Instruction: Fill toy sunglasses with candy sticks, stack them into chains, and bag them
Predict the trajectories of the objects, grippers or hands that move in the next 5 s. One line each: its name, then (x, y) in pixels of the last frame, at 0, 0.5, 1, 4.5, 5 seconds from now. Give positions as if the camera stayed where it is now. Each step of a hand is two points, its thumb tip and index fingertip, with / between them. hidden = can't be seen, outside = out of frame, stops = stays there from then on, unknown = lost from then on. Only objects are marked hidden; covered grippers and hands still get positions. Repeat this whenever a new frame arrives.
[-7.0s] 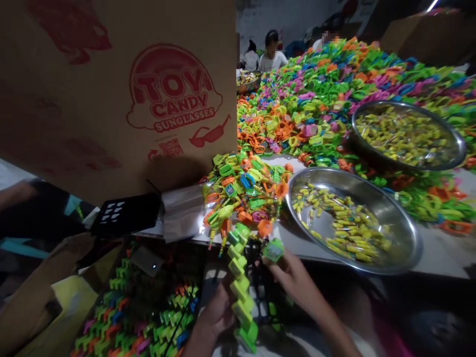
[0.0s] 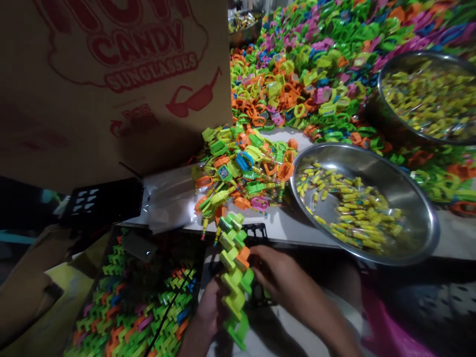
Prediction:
green plastic toy: (248, 281) (244, 271) (242, 264) hidden hidden
green plastic toy: hidden hidden hidden (279, 309) (262, 321)
right hand: (254, 263)/(245, 258) (251, 213)/(254, 210) (288, 223)/(276, 216) (251, 310)/(252, 304) (251, 319)/(242, 322)

